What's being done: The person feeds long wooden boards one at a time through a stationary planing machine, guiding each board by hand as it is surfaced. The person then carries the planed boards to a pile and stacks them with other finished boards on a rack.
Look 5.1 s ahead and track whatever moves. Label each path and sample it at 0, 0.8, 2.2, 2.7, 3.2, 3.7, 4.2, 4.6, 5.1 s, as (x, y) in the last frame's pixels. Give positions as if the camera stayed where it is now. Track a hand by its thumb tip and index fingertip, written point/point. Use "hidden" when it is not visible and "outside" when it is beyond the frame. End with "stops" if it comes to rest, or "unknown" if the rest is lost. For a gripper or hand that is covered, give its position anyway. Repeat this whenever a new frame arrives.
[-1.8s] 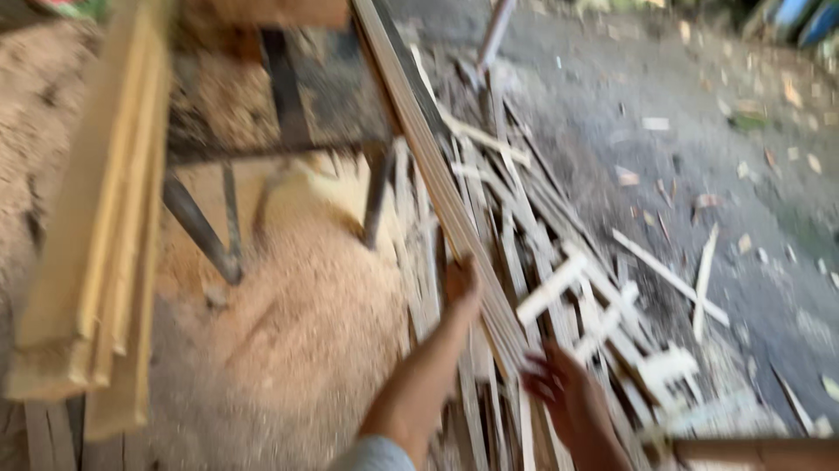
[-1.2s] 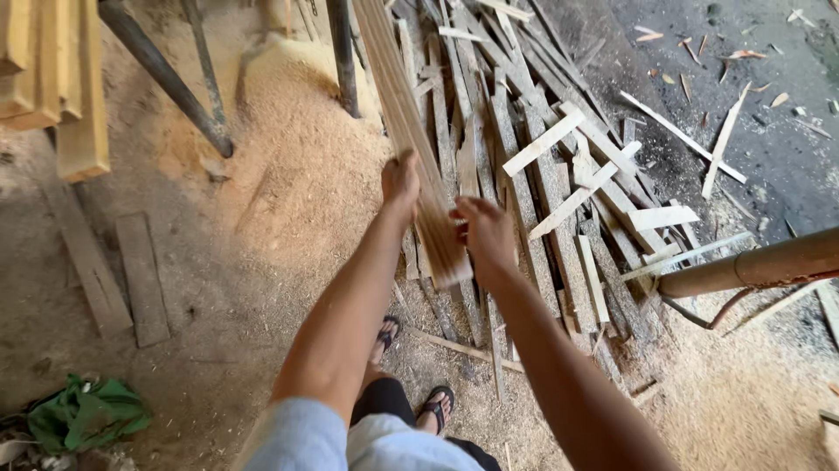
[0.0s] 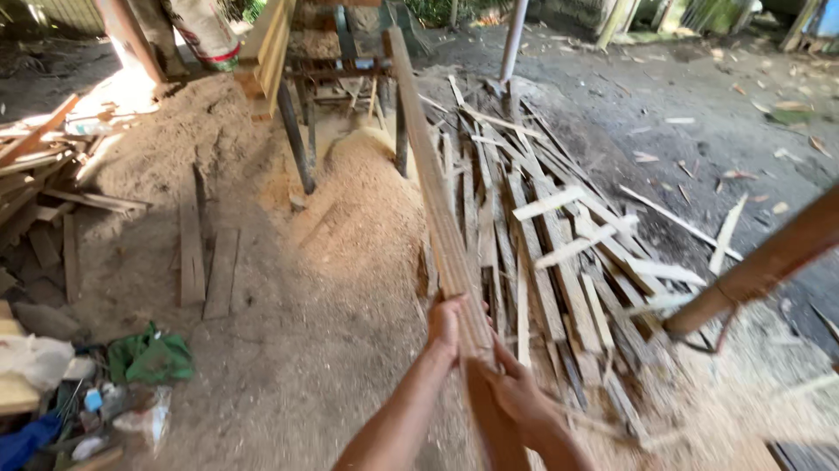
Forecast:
long brown wooden board: (437, 209) (450, 334) (385, 227) (393, 215) (384, 201) (381, 183) (386, 195) (386, 187) (383, 172)
left hand: (461, 297)/(460, 284) (359, 281)/(448, 271) (422, 278)/(371, 238) (424, 268)/(375, 232) (414, 251)/(367, 220) (410, 233)/(366, 201) (407, 214)/(365, 184) (405, 201)/(364, 173) (402, 181)/(361, 159)
right hand: (484, 366)/(491, 342) (517, 353)/(468, 347) (433, 369)/(447, 342) (437, 353)/(446, 328) (422, 330)/(435, 310) (416, 302)/(428, 284) (409, 277)/(422, 261) (406, 257)/(417, 244) (398, 236)/(414, 224)

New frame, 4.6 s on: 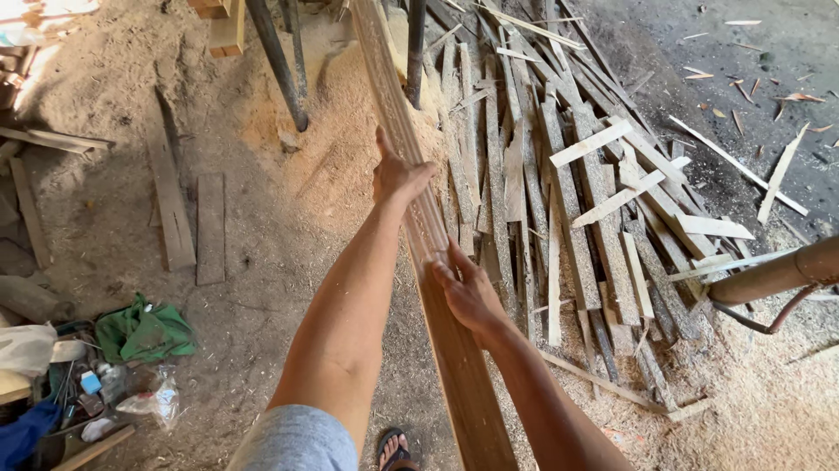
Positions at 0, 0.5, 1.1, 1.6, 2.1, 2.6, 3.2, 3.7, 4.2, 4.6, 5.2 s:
long brown wooden board: (406, 157) (404, 144) (397, 118) (389, 99) (389, 98) (378, 68) (366, 39) (366, 36) (363, 12) outside outside
left hand: (429, 170)/(372, 129) (424, 139)/(367, 105) (411, 121)/(363, 83) (402, 93)/(358, 59) (395, 71)/(353, 35) (385, 44)/(347, 12) (384, 2)/outside outside outside outside outside
right hand: (439, 267)/(450, 240) (424, 227)/(442, 204) (418, 194)/(432, 174) (411, 162)/(419, 148) (399, 126)/(413, 115) (390, 90)/(403, 82) (381, 65)/(391, 60) (375, 42)/(386, 37) (367, 8)/(377, 6) outside outside

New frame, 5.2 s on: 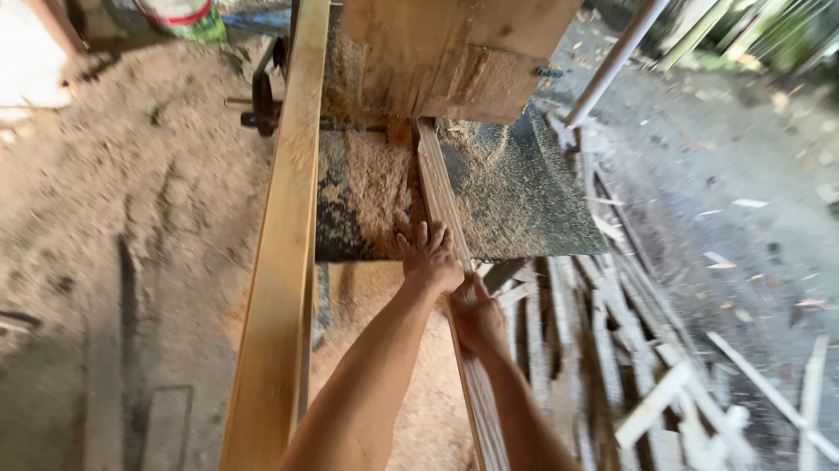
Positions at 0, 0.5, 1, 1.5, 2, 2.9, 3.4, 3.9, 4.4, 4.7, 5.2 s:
long brown wooden board: (439, 190) (414, 88) (414, 88) (414, 88) (414, 88) (414, 88) (414, 88) (414, 88) (383, 94) stops
left hand: (458, 257)/(446, 223) (404, 272)/(396, 226) (142, 194)/(160, 152) (77, 44)/(101, 27) outside outside outside outside outside outside outside/(373, 4)
right hand: (454, 292)/(474, 274) (341, 387)/(351, 359) (157, 275)/(180, 260) (105, 102)/(127, 107) outside outside outside outside outside outside outside

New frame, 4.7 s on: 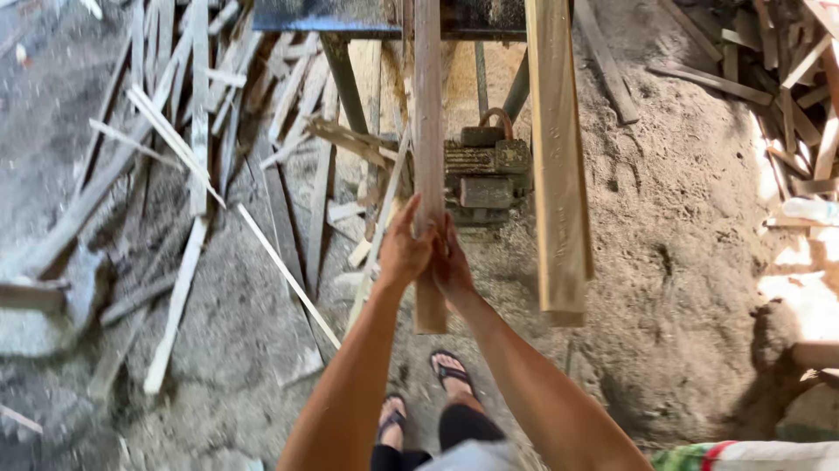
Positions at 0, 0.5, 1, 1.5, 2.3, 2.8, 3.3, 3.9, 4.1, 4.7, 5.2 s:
long brown wooden board: (427, 92) (433, 5) (433, 30) (434, 92) (431, 128) (431, 151) (430, 169) (433, 204) (430, 206) (431, 231) (432, 256)
left hand: (432, 222)/(413, 189) (439, 198)/(431, 178) (436, 230)/(425, 201) (435, 275)/(427, 242) (432, 347)/(424, 315) (431, 395)/(415, 352) (429, 428)/(415, 384) outside/(420, 438) outside/(414, 445) outside outside
right hand: (433, 227)/(440, 205) (441, 240)/(451, 212) (441, 270)/(443, 243) (440, 310)/(441, 277) (431, 401)/(439, 360) (433, 426)/(439, 388) (432, 470)/(444, 425) outside/(440, 464) outside outside outside

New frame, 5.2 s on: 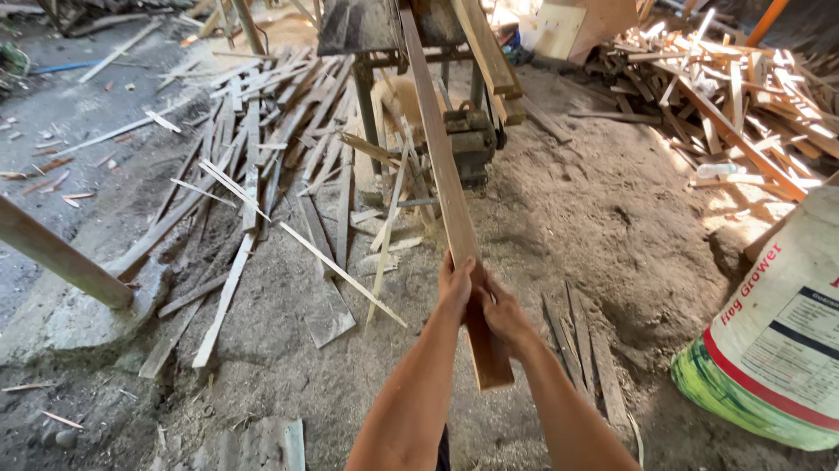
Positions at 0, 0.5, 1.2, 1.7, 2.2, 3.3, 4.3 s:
long brown wooden board: (442, 157) (448, 170) (462, 178) (484, 194) (472, 172) (439, 73) (433, 48)
left hand: (472, 249)/(462, 234) (471, 235)/(457, 224) (479, 215)/(461, 208) (506, 232)/(479, 213) (496, 216)/(464, 200) (446, 116)/(437, 113) (417, 68)/(413, 69)
right hand: (480, 289)/(484, 269) (491, 326)/(497, 304) (500, 334)/(511, 306) (529, 331)/(540, 305) (508, 294)/(514, 275) (460, 164)/(469, 156) (440, 85)/(450, 85)

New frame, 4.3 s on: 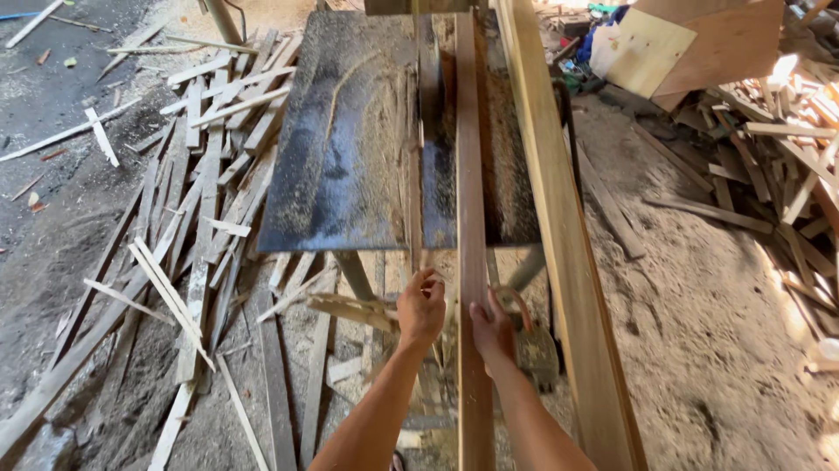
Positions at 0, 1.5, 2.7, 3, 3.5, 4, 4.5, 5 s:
long brown wooden board: (471, 222) (494, 161) (411, 149) stops
thin wooden offcut strip: (414, 203) (177, 220) hidden hidden hidden hidden hidden hidden
left hand: (437, 280)/(430, 267) (276, 227)/(243, 217) (586, 305)/(561, 254) (573, 310)/(560, 256) (578, 283)/(554, 245) (589, 237)/(554, 206) (693, 92)/(662, 74) (654, 19)/(628, 6)
right hand: (475, 305)/(492, 289) (454, 270)/(471, 255) (692, 415)/(673, 397) (661, 424)/(642, 405) (613, 335)/(595, 329) (652, 249)/(632, 247) (720, 111)/(700, 113) (678, 48)/(665, 51)

